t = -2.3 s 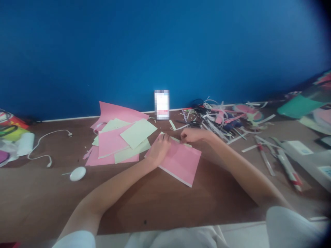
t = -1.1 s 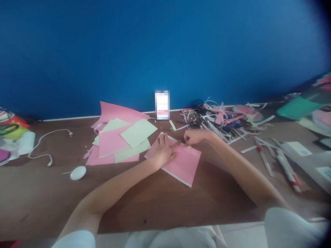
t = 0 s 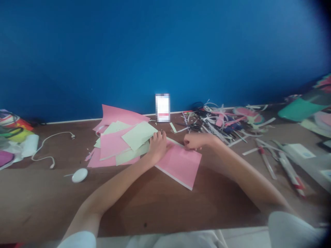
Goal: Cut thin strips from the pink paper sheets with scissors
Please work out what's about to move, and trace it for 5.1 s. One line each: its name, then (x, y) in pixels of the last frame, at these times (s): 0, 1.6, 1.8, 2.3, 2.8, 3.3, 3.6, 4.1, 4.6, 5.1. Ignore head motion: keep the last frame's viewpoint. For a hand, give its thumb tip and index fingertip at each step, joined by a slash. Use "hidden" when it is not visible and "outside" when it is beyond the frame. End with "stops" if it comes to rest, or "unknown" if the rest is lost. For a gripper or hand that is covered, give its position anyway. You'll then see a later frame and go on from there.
pink paper sheet with pale borders: (178, 163) (169, 156) (161, 159) (157, 165) (162, 164) (165, 166) (172, 161) (168, 160) stops
small pale green paper strip: (173, 127) (173, 127) (173, 127) (173, 127) (176, 131) (178, 131) (181, 125) (178, 125) (168, 136) (171, 131)
left hand: (173, 142)/(164, 132) (163, 127)/(165, 127) (156, 129)/(157, 131) (160, 138)/(158, 140) (153, 143)/(152, 140) (153, 146)/(153, 145) (155, 148)/(153, 146) (159, 141)/(149, 142) (170, 129)/(167, 131) (166, 125)/(164, 129)

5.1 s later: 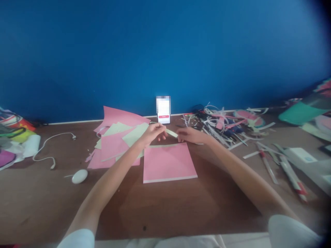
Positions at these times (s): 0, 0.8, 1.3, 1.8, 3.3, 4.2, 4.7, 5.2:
small pale green paper strip: (172, 133) (171, 135) (178, 142) (180, 143) (182, 145) (183, 144) (183, 143) (181, 140)
left hand: (167, 127)/(165, 131) (172, 132)/(170, 134) (177, 142)/(176, 142) (176, 143)/(178, 144) (175, 145)/(179, 146) (176, 149)/(178, 152) (180, 152)/(180, 148) (178, 141)/(180, 137)
right hand: (178, 135)/(176, 136) (172, 134)/(171, 138) (182, 142)/(186, 144) (183, 143)/(189, 146) (185, 145)/(191, 146) (188, 145)/(193, 146) (188, 144)/(193, 146) (185, 138)/(189, 141)

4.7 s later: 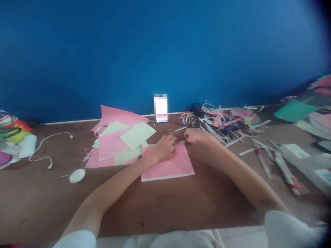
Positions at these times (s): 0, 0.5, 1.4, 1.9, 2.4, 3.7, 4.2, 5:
pink paper sheet with pale borders: (167, 163) (167, 162) (168, 160) (167, 158) (166, 157) (166, 155) (166, 157) (166, 162)
small pale green paper strip: (180, 141) (178, 138) (171, 130) (165, 127) (163, 126) (161, 125) (162, 125) hidden
black-handled scissors: hidden hidden (187, 124) (186, 120) (183, 129) (181, 131) (181, 132) (179, 129)
left hand: (177, 149)/(178, 146) (176, 139)/(177, 135) (169, 133)/(169, 136) (166, 129)/(165, 133) (163, 128)/(164, 132) (161, 128)/(161, 132) (163, 129)/(162, 133) (170, 139)/(170, 130)
right hand: (186, 142)/(191, 144) (182, 136)/(186, 139) (192, 128)/(189, 125) (188, 123)/(183, 118) (184, 133)/(179, 130) (183, 134)/(175, 132) (182, 134)/(175, 131) (177, 134)/(176, 126)

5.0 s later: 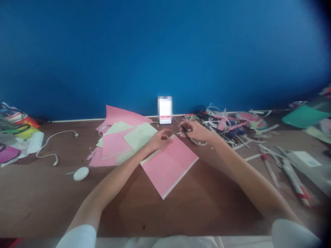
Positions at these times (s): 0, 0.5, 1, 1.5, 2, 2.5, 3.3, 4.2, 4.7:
pink paper sheet with pale borders: (169, 164) (171, 166) (172, 159) (172, 158) (183, 162) (185, 167) (181, 146) (173, 157) (174, 155)
black-handled scissors: (183, 131) (180, 132) (177, 132) (178, 130) (179, 129) (177, 128) (181, 115) (178, 135) (178, 136)
left hand: (174, 141)/(173, 132) (175, 142)/(175, 135) (171, 133)/(170, 134) (169, 130)/(172, 129) (175, 135)/(176, 132) (175, 135)/(175, 130) (163, 121)/(164, 124) (167, 135)/(165, 135) (165, 134)/(165, 134)
right hand: (181, 136)/(179, 128) (182, 137)/(176, 132) (180, 135)/(175, 130) (176, 133)/(176, 128) (175, 134)/(177, 126) (175, 136)/(174, 128) (183, 124)/(179, 122) (178, 137)/(175, 133) (180, 141)/(175, 138)

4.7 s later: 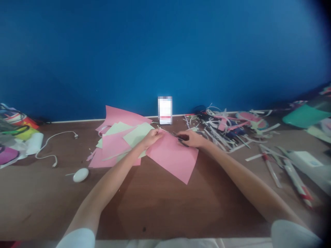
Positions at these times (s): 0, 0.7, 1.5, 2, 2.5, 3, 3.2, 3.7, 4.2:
pink paper sheet with pale borders: (174, 156) (174, 156) (174, 158) (174, 160) (174, 166) (173, 167) (172, 171) (172, 175) (172, 175)
black-handled scissors: (178, 136) (178, 138) (177, 138) (177, 138) (180, 130) (178, 133) (178, 135) (182, 138) (182, 138)
left hand: (165, 134)/(165, 135) (165, 134)/(164, 137) (166, 136)/(166, 137) (166, 137)/(167, 138) (168, 139)/(170, 138) (167, 135)/(169, 132) (168, 136)/(168, 136) (171, 141)/(172, 143) (171, 143)/(173, 144)
right hand: (180, 142)/(175, 139) (181, 142)/(175, 139) (181, 142)/(174, 139) (179, 142)/(173, 139) (182, 134)/(181, 127) (182, 137)/(180, 127) (182, 139)/(180, 131) (171, 118)/(171, 108) (165, 109)/(167, 97)

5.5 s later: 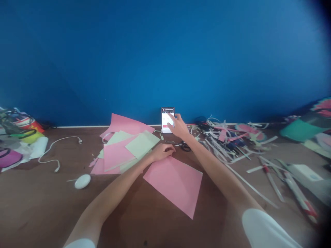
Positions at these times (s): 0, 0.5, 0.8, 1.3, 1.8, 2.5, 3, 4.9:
white oval earbud case: (82, 182) (82, 182) (82, 182) (82, 182) (82, 182) (82, 182) (78, 191) (130, 194)
left hand: (173, 150)/(176, 152) (174, 151)/(176, 152) (173, 151)/(176, 152) (173, 151)/(176, 152) (174, 143)/(176, 144) (142, 159)/(145, 158) (88, 191)/(83, 188) (136, 206)/(127, 180)
right hand: (170, 123)/(169, 114) (172, 132)/(169, 124) (172, 132)/(169, 124) (172, 130)/(171, 120) (176, 130)/(173, 123) (181, 124)/(178, 121) (183, 163)/(178, 158) (161, 237)/(163, 208)

